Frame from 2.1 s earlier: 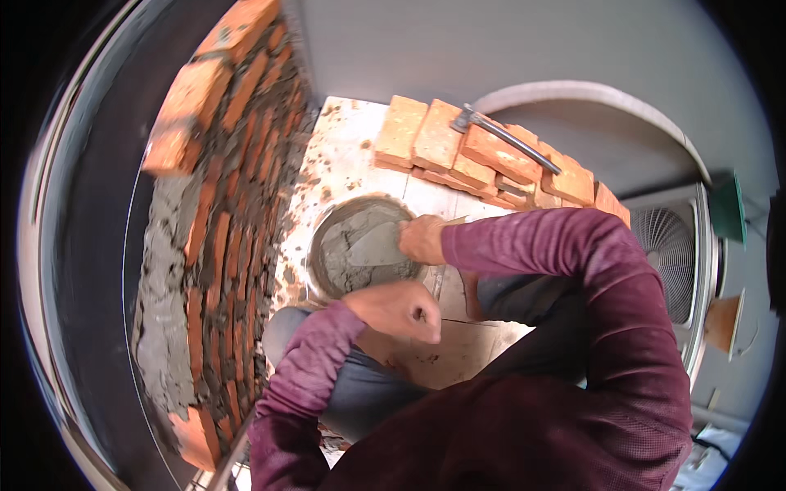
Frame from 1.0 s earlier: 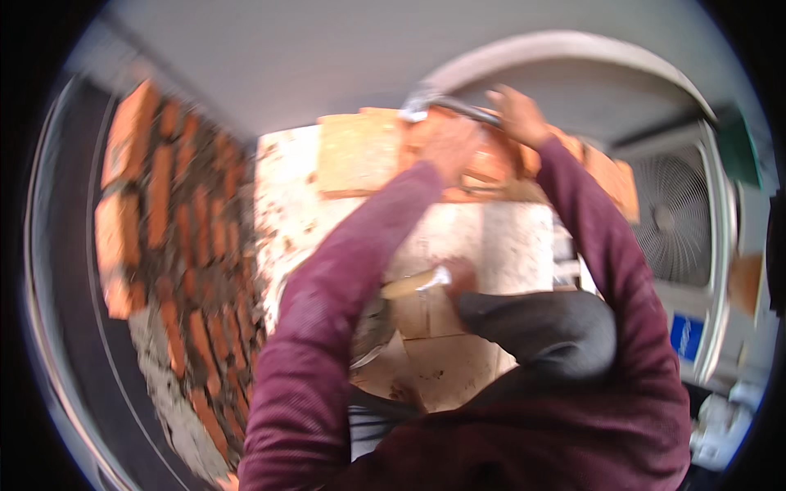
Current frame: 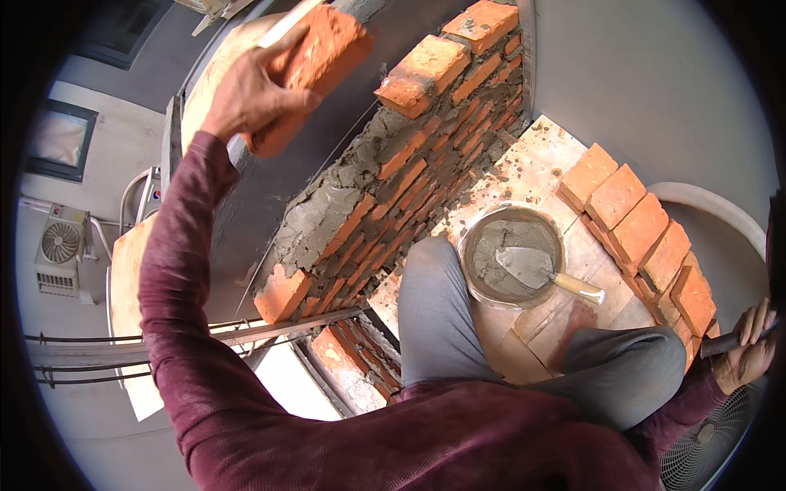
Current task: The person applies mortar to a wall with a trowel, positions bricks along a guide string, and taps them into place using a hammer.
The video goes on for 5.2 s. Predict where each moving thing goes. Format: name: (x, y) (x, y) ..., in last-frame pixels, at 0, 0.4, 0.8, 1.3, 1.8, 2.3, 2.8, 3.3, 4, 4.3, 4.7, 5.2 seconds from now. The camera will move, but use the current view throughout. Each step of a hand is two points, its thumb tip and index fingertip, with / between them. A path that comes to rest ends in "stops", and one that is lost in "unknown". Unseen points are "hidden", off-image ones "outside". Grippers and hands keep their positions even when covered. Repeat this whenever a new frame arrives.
hammer with dark metal handle: (732, 340) (710, 357) (708, 357) (708, 349) (708, 326) (723, 213) (279, 69) (284, 98) (286, 115) (291, 116) (300, 130) (297, 129)
orange clay brick: (307, 76) (319, 141) (326, 153) (343, 157) stops
left hand: (309, 99)/(302, 26) (324, 164)/(314, 107) (339, 166)/(328, 117) (352, 171)/(344, 123) (362, 170)/(343, 123) (337, 150)/(333, 133) (327, 197)/(333, 146) (327, 201)/(332, 151) (330, 205)/(333, 147) stops

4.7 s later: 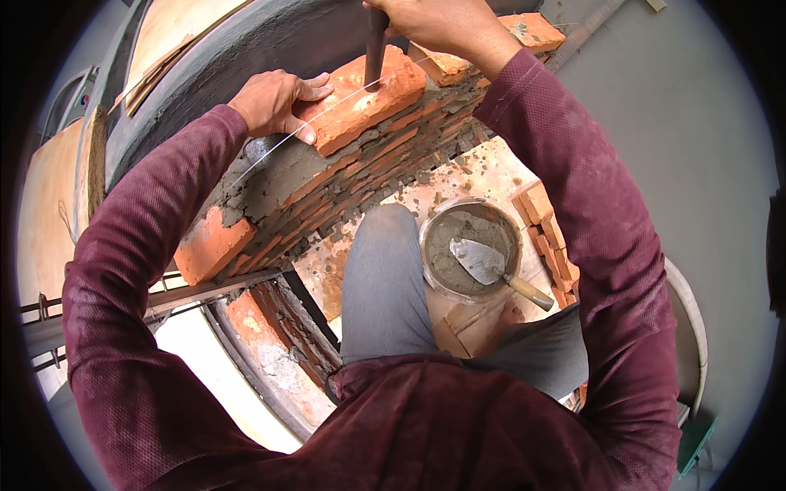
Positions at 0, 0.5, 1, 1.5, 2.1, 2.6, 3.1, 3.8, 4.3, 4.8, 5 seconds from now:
steel trowel with wooden handle: (491, 268) (491, 268) (491, 268) (491, 268) (491, 268) (491, 268) (491, 268) (491, 268) (488, 262) (449, 217) (351, 203)
hammer with dark metal handle: (376, 39) (373, 36) outside (360, 15) (332, 29) (337, 29) (336, 43) (611, 274) (607, 280) stops
left hand: (307, 146)/(329, 83) (312, 143)/(333, 83) (313, 153)/(323, 86) (311, 151)/(327, 87) (312, 123)/(311, 80) (315, 124)/(314, 83) (316, 119)/(315, 78) (310, 124)/(332, 73) (295, 104)/(335, 71) (296, 108)/(332, 73) (292, 110)/(328, 75)
right hand: outside outside outside outside outside outside outside (609, 276)/(614, 269) (507, 288)/(509, 273) (497, 231)/(493, 221) (407, 198)/(398, 190)

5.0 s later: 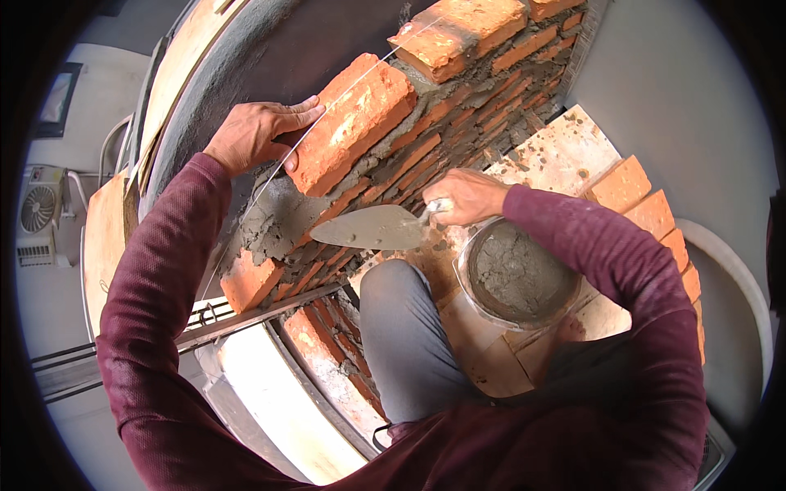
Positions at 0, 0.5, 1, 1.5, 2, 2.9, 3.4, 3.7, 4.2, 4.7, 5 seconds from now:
steel trowel with wooden handle: (383, 227) (419, 168) (468, 113) outside (590, 44) outside outside outside outside outside outside
left hand: (291, 149)/(318, 103) (289, 164)/(319, 109) (302, 133)/(323, 105) (295, 157)/(321, 108) (290, 156)/(316, 108) (491, 85)/(488, 39) (480, 35)/(480, 19) (484, 38)/(485, 21) (477, 33)/(479, 25) (488, 33)/(490, 25) (489, 26)/(483, 11)
right hand: (440, 217)/(432, 207) (471, 152)/(469, 143) (532, 99)/(532, 91) (565, 2)/(568, 16) (642, 58)/(654, 59) unknown

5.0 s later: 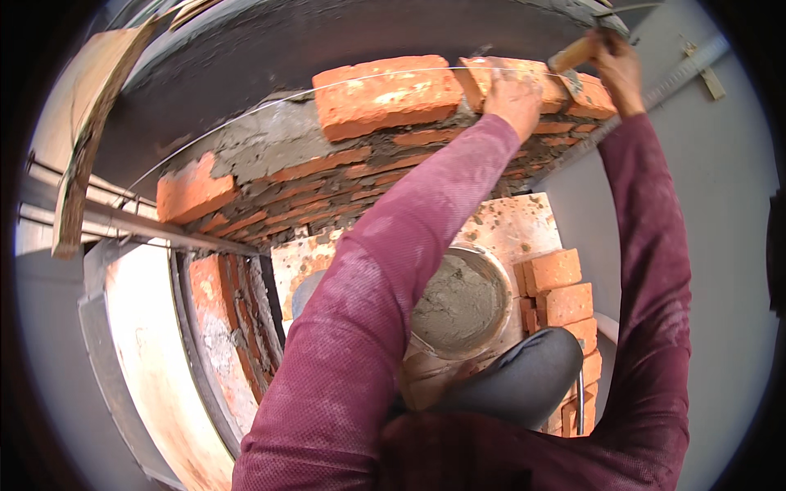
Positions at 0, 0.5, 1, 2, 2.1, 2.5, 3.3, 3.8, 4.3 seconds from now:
steel trowel with wooden handle: (583, 43) (540, 269) (461, 276) (400, 286) (401, 290) (404, 293) (308, 241) (201, 134) (246, 185)
round mortar bucket: (457, 301) (457, 301) (451, 299) (383, 280) (387, 283) (386, 283) (319, 293) stops
left hand: (532, 99)/(533, 86) (405, 262)/(388, 250) (400, 277)/(395, 282) (343, 276)/(345, 276) (351, 283)/(352, 282) (359, 295)/(356, 292) (232, 344)/(247, 323) (379, 459)/(395, 426) (326, 481)/(358, 462)
right hand: (591, 32)/(591, 32) (588, 284)/(589, 274) (491, 299)/(488, 284) (412, 303)/(421, 292) (411, 309)/(420, 298) (420, 318)/(422, 302) (347, 271)/(373, 257) (254, 170)/(266, 154) (280, 195)/(312, 186)

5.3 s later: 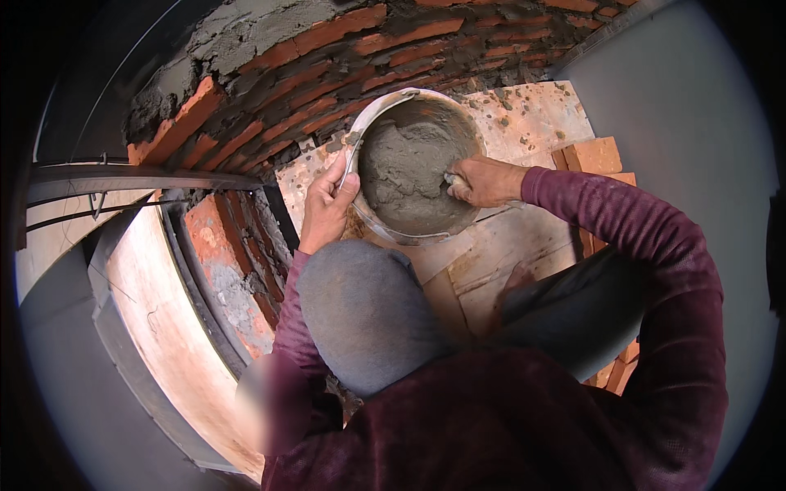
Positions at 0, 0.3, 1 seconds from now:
steel trowel with wooden handle: (447, 182) (458, 180) (212, 36)
round mortar bucket: (415, 166) (421, 165) (305, 204)
left hand: (355, 174)/(346, 150) (361, 174)/(350, 151) (315, 330)/(292, 231)
right hand: (452, 196)/(456, 185) (472, 204)/(470, 191) (280, 34)/(300, 20)

